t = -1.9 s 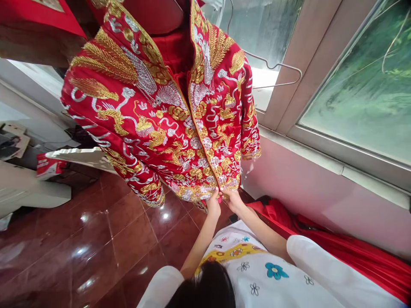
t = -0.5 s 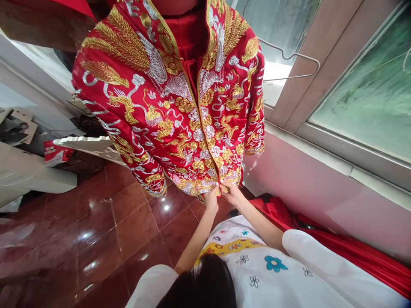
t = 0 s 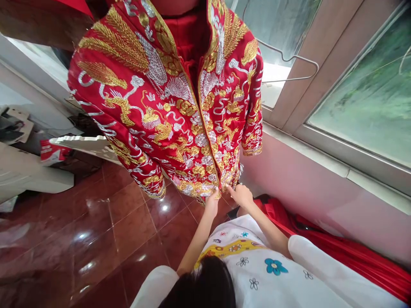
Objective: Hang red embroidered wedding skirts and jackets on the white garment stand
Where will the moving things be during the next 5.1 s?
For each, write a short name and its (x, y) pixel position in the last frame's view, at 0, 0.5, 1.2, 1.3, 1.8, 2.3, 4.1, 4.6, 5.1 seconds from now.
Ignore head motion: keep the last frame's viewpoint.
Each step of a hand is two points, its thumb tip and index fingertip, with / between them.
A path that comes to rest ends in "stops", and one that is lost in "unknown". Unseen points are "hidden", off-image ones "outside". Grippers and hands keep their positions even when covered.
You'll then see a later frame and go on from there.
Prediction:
red and gold embroidered jacket on its hanger: (187, 110) (189, 116) (192, 124) (192, 121) (190, 117) (190, 117) (191, 129) (195, 132) (192, 118)
left hand: (219, 188)/(217, 183) (219, 185)/(215, 181) (216, 181)/(210, 178) (216, 182)/(211, 178) (215, 185)/(211, 182) (217, 185)/(214, 182) (213, 181)/(209, 179) (212, 182)/(208, 181) (148, 117)/(149, 109)
right hand: (227, 185)/(234, 194) (220, 185)/(225, 190) (214, 164)/(222, 167) (216, 178)/(223, 181) (217, 184)/(221, 189) (218, 185)/(222, 189) (180, 47)/(184, 45) unknown

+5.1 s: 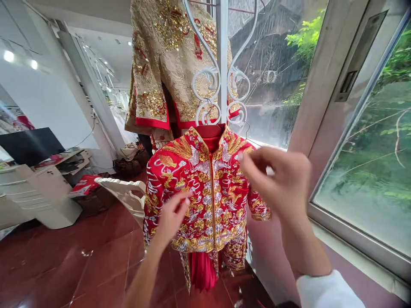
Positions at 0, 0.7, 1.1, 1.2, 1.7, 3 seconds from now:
red and gold embroidered jacket on its hanger: (209, 190) (214, 189) (216, 189) (217, 183) (217, 182) (225, 246)
left hand: (182, 187)/(183, 181) (172, 153)/(170, 149) (177, 148)/(170, 155) (175, 146)/(168, 152) (181, 137)/(172, 142) (199, 219)/(197, 221)
right hand: (243, 148)/(240, 157) (245, 148)/(247, 140) (243, 136)/(252, 141) (246, 133)/(255, 139) (252, 131)/(260, 137) (255, 190)/(255, 179)

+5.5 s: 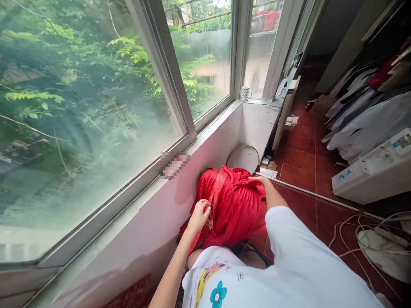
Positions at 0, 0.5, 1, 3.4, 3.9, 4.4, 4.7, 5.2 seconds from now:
red pleated skirt with gold embroidery: (230, 208) (235, 204) (229, 217) hidden hidden hidden hidden hidden
left hand: (209, 207)/(212, 207) (218, 185)/(219, 181) (209, 191)/(209, 174) unknown

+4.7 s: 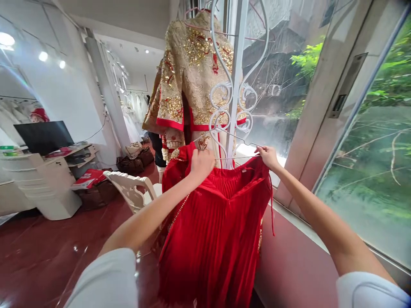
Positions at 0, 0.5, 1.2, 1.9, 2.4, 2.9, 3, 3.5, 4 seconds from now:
red pleated skirt with gold embroidery: (215, 227) (229, 217) (226, 216) (218, 213) (210, 212) (208, 211) (212, 213) stops
white wire hanger: (225, 148) (232, 153) (223, 149) (219, 147) (215, 144) (214, 147) (214, 146) (220, 148) (222, 149)
left hand: (215, 158)/(211, 155) (236, 161)/(234, 165) (237, 161)/(234, 163) (186, 152)/(186, 156) (171, 108)/(175, 114) (180, 116)/(178, 122) (190, 134)/(186, 141) (176, 153)/(177, 152) (174, 152)/(168, 165)
right hand: (256, 145)/(255, 154) (275, 150)/(274, 148) (244, 162)/(244, 160) (210, 129)/(215, 132) (210, 127)/(211, 131) (210, 127)/(211, 131) (210, 128)/(211, 132) (213, 132)/(221, 126) (204, 134)/(219, 123)

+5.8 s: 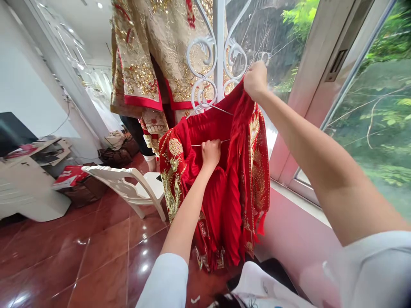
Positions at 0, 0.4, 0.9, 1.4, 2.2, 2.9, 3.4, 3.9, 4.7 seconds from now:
red pleated skirt with gold embroidery: hidden (213, 191) (210, 195) (213, 192) (212, 183) (212, 182) (212, 183) (210, 187) (209, 187)
left hand: (222, 144)/(222, 147) (217, 148)/(219, 142) (190, 172)/(188, 174) (198, 188)/(202, 186) (213, 204)/(216, 211) (209, 189)/(206, 189) (196, 194)/(193, 194) (185, 193)/(182, 187) (175, 183)/(169, 195)

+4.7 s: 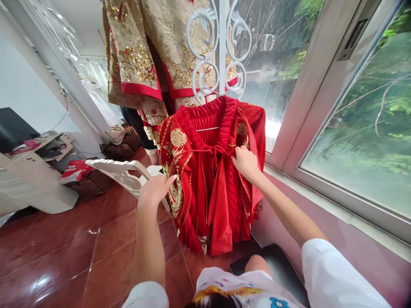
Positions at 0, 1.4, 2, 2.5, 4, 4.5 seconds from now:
left hand: (178, 172)/(172, 183) (198, 141)/(201, 138) (218, 142)/(218, 141) (217, 145)/(218, 144) (183, 118)/(180, 104) (172, 99)/(173, 99)
right hand: (234, 154)/(235, 154) (224, 152)/(220, 152) (220, 141)/(212, 138) (220, 141)/(216, 144) (243, 113)/(243, 97) (239, 92)/(236, 95)

